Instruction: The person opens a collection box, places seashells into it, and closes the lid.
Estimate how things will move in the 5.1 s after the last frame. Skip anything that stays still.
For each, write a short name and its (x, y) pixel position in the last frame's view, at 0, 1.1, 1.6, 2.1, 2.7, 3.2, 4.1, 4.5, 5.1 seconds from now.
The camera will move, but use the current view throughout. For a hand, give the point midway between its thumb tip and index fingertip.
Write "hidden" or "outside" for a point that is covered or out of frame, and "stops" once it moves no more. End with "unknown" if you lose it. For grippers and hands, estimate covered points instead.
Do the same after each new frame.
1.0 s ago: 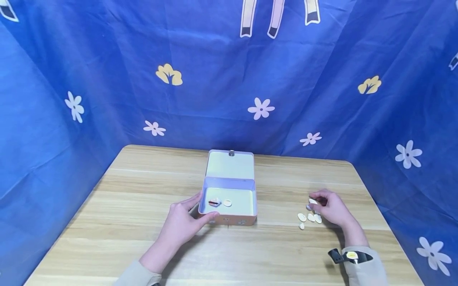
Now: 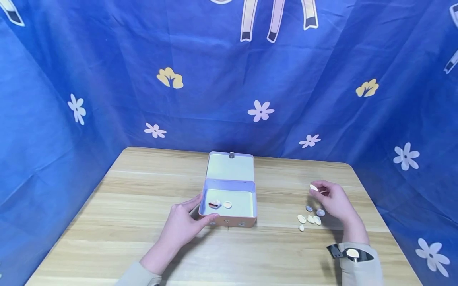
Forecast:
cream oval seashell: (314, 188) (268, 177) (247, 180) (236, 182) (230, 188) (225, 192) stops
right hand: (300, 188) (253, 179) (233, 182) (221, 185) (216, 191) (215, 191) (252, 186) (280, 191) (297, 202)

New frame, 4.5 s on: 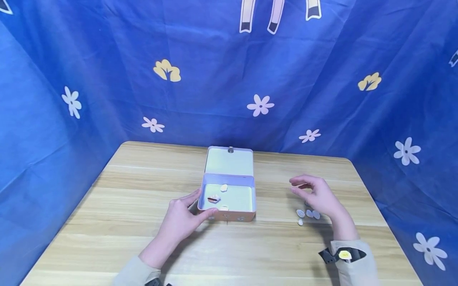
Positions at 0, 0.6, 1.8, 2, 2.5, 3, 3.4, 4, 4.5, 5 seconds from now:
blue-grey seashell: (308, 204) (308, 204) (309, 200) (309, 197) (305, 189) (293, 181) (279, 179) (257, 178) (240, 182) (230, 186)
right hand: (279, 187) (296, 198) (296, 200) (296, 197) (290, 188) (279, 181) (264, 179) (241, 178) (224, 184) (214, 188)

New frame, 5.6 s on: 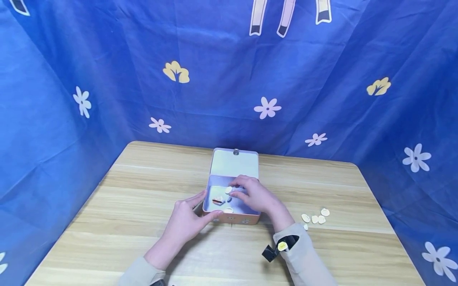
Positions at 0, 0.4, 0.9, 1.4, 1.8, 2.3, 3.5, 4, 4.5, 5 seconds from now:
round cream seashell: (325, 212) (325, 212) (325, 212) (325, 212) (325, 212) (327, 211) (326, 199) (310, 184) (284, 176) (259, 178)
right hand: (217, 191) (228, 187) (258, 186) (287, 191) (304, 196) (314, 210) (311, 199) (294, 185) (268, 177) (244, 180)

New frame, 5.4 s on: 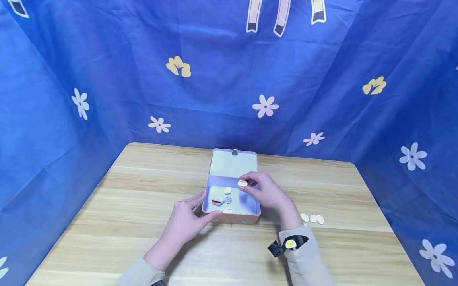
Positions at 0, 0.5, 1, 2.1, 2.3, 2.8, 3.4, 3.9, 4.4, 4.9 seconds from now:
round cream seashell: (243, 183) (233, 187) (232, 187) (232, 196) stops
small white seashell: (313, 218) (313, 218) (313, 218) (313, 218) (313, 218) (313, 218) (313, 218) (312, 218) (313, 209) (306, 194)
right hand: (227, 185) (219, 189) (217, 189) (243, 190) (256, 192) (279, 200) (298, 217) (297, 219) (298, 210) (290, 195)

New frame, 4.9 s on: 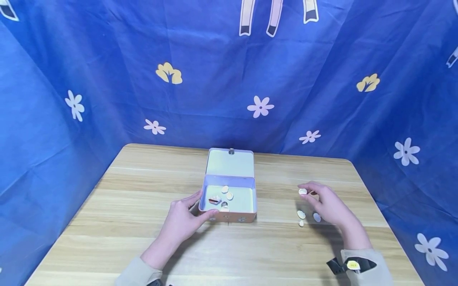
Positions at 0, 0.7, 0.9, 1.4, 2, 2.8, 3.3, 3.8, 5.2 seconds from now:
small white seashell: (303, 191) (274, 179) (266, 178) (247, 180) (235, 185) (231, 188) (235, 199) (239, 210) (239, 210)
right hand: (288, 192) (259, 181) (251, 179) (232, 183) (219, 188) (216, 191) (216, 192) (224, 188) (270, 194)

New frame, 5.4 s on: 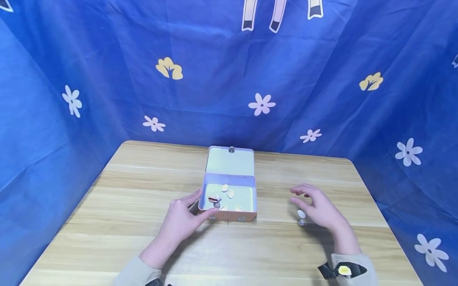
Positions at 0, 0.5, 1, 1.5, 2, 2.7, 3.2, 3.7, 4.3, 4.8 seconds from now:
white oval seashell: hidden hidden (317, 216) (318, 218) (319, 218) (313, 194) (295, 183) (272, 179) (247, 183) (235, 186)
right hand: (280, 197) (296, 208) (301, 218) (302, 219) (305, 219) (299, 195) (281, 184) (257, 181) (232, 185) (220, 189)

